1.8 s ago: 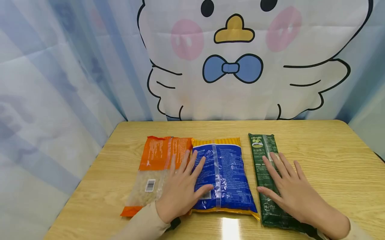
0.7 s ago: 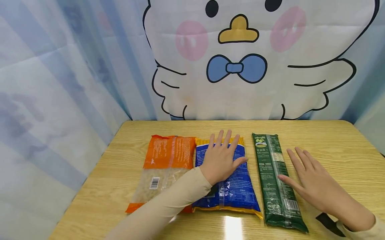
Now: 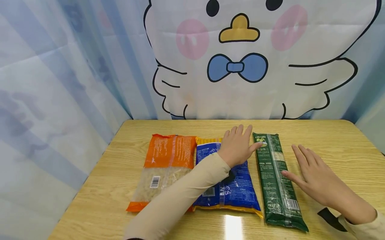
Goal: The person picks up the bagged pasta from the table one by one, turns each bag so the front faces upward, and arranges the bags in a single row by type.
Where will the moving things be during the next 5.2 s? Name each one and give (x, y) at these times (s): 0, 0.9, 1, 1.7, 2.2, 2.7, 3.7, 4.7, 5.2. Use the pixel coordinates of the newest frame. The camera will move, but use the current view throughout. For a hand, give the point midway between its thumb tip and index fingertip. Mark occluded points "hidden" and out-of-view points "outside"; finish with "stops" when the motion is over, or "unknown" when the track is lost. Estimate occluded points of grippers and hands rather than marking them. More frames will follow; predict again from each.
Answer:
green spaghetti bag: (276, 178) (276, 178) (276, 178) (276, 178) (276, 177) (275, 176) (277, 170) (280, 165) (282, 162)
left hand: (257, 134) (265, 131) (266, 131) (260, 142) (260, 147) (262, 143) (264, 136) (267, 129) (267, 128)
right hand: (287, 157) (287, 157) (288, 158) (283, 164) (281, 165) (282, 164) (283, 159) (279, 153) (281, 151)

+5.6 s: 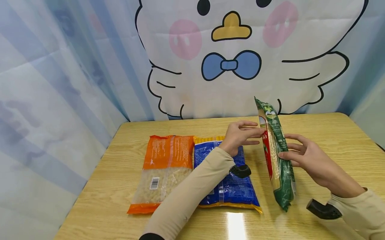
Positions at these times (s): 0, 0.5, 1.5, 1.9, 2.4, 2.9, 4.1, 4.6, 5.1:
green spaghetti bag: (277, 153) (277, 150) (278, 148) (278, 147) (282, 145) (279, 148) (281, 150) (282, 154) (287, 159)
left hand: (262, 127) (265, 127) (263, 125) (265, 126) (264, 127) (265, 129) (265, 130) (267, 136) (272, 140)
right hand: (281, 142) (282, 141) (283, 141) (281, 143) (287, 141) (289, 143) (290, 147) (290, 150) (295, 153)

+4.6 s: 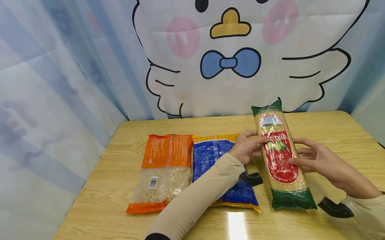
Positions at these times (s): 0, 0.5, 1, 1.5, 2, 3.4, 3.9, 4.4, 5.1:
green spaghetti bag: (281, 153) (287, 158) (292, 162) stops
left hand: (266, 135) (272, 139) (279, 143) (279, 141) (271, 133) (208, 128) (197, 133) (196, 137) (198, 141)
right hand: (290, 149) (295, 152) (300, 156) (304, 157) (292, 153) (255, 151) (249, 155) (246, 158) (242, 162)

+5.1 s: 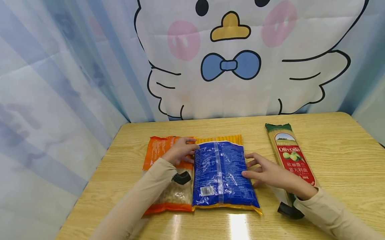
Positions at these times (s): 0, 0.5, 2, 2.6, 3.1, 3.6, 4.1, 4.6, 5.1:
blue and yellow orecchiette bag: (222, 171) (222, 172) (217, 166) (224, 163) (225, 163) (226, 163) (228, 163) (227, 159) (227, 159)
left hand: (199, 142) (201, 144) (204, 126) (216, 122) (218, 124) (220, 125) (210, 131) (207, 141) (210, 143)
right hand: (243, 163) (242, 165) (238, 154) (232, 156) (237, 154) (239, 154) (242, 153) stops

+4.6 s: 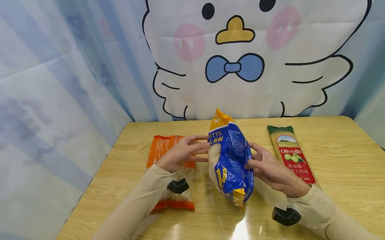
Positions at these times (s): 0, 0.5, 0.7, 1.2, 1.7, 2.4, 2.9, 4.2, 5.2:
blue and yellow orecchiette bag: (230, 158) (229, 158) (230, 157) (235, 159) (227, 153) (229, 151) (229, 151) (227, 150) (221, 142)
left hand: (210, 141) (213, 142) (212, 140) (213, 135) (212, 129) (215, 127) (207, 131) (208, 123) (205, 116)

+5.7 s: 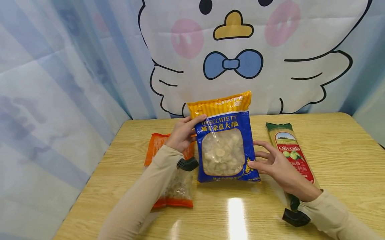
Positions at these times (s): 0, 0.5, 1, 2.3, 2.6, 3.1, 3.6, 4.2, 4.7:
blue and yellow orecchiette bag: (223, 139) (233, 143) (241, 148) (247, 152) stops
left hand: (205, 116) (213, 118) (224, 124) (208, 133) (196, 133) (172, 132) (153, 134) (146, 140) (149, 144)
right hand: (250, 151) (259, 151) (265, 157) (262, 151) (247, 149) (228, 152) (209, 159) (198, 173) (192, 173)

